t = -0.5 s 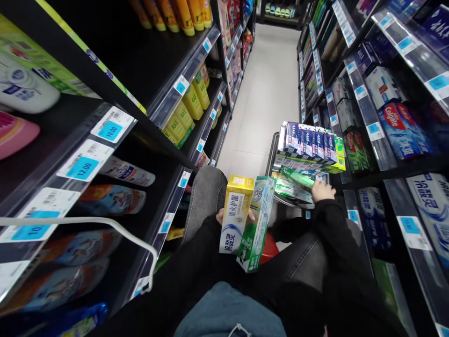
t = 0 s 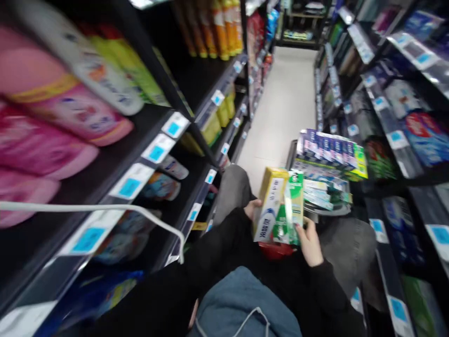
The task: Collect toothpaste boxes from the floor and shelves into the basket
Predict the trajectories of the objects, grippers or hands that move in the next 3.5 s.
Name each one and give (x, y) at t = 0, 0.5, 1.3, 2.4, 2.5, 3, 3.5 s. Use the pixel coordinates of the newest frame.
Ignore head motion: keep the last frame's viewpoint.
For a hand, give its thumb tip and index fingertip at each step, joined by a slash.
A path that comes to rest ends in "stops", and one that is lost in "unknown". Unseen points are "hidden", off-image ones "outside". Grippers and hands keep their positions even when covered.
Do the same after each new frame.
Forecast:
yellow and white toothpaste box: hidden (217, 214) (191, 196) (192, 189) (192, 189) (182, 203) (182, 203)
green Darlie toothpaste box: hidden (219, 256) (170, 188) (179, 187) (179, 187) (167, 206) (167, 206)
green Darlie toothpaste box: (295, 206) (289, 217) (291, 216) (281, 222) (281, 223) (262, 241) (177, 189)
right hand: (298, 224)/(300, 220) (295, 227)/(297, 223) (297, 225)/(301, 222) (290, 231)/(292, 224) (290, 231)/(292, 224) (277, 247)/(268, 229) (303, 211)/(306, 210)

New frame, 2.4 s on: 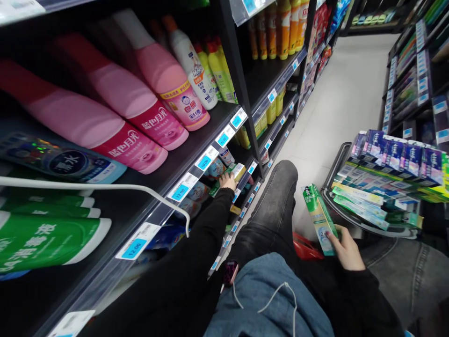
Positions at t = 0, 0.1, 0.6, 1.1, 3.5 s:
green Darlie toothpaste box: (320, 220) (320, 220) (304, 226) (226, 170) (224, 170)
left hand: (237, 182)/(232, 172) (237, 181)/(230, 171) (278, 231)/(283, 208) (225, 182)/(216, 178) (264, 202)/(260, 189)
right hand: (328, 232)/(331, 227) (329, 232)/(331, 227) (317, 237)/(309, 220) (345, 218)/(349, 218) (272, 193)/(269, 176)

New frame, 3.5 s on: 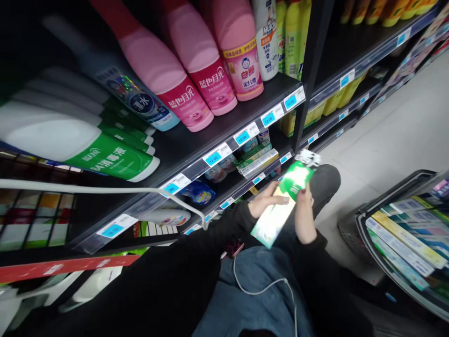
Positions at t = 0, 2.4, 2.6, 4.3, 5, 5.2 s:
green and white Darlie toothpaste box: (284, 198) (261, 141) (255, 147) stops
yellow and white toothpaste box: (408, 239) (408, 239) (401, 225) (368, 231) (232, 187) (229, 188)
left hand: (289, 201)/(288, 184) (263, 149)/(252, 139) (273, 159)/(264, 145) (328, 241)/(324, 218) (232, 196)/(224, 191) (228, 196)/(221, 191)
right hand: (301, 195)/(304, 175) (440, 269)/(446, 266) (427, 251)/(421, 243) outside (352, 235)/(351, 235) (349, 235)/(349, 235)

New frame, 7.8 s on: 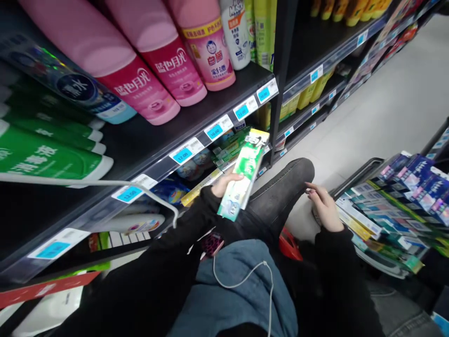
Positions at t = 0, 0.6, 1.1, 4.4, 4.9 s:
pair of green and yellow toothpaste boxes: (243, 174) (204, 174) (206, 173) (214, 171) (215, 169)
left hand: (244, 175)/(250, 167) (205, 189)/(191, 171) (209, 186)/(196, 169) (216, 183)/(200, 168) (220, 181)/(203, 167)
right hand: (309, 190)/(303, 184) (309, 215)/(307, 216) (309, 219)/(308, 221) (356, 230)/(367, 213) unknown

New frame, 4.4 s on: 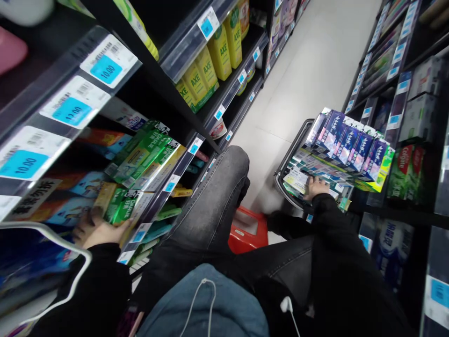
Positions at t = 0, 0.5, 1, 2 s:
pair of green and yellow toothpaste boxes: (118, 205) (105, 209) outside outside
white and yellow toothpaste box with blue logo: hidden hidden (232, 234) (252, 204)
left hand: (134, 215)/(97, 207) (134, 214)/(96, 207) (186, 266)/(215, 226) (92, 217)/(81, 214)

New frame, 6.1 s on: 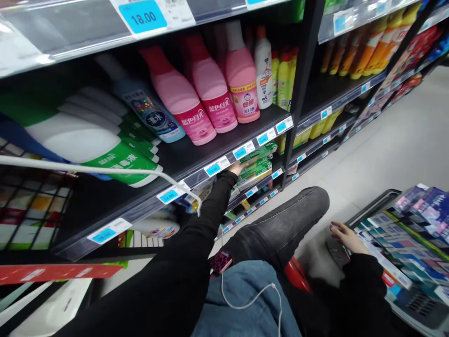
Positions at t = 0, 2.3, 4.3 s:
left hand: (249, 162)/(242, 159) (324, 227)/(324, 205) unknown
right hand: (329, 226)/(328, 223) (383, 262)/(379, 252) (313, 229)/(313, 229)

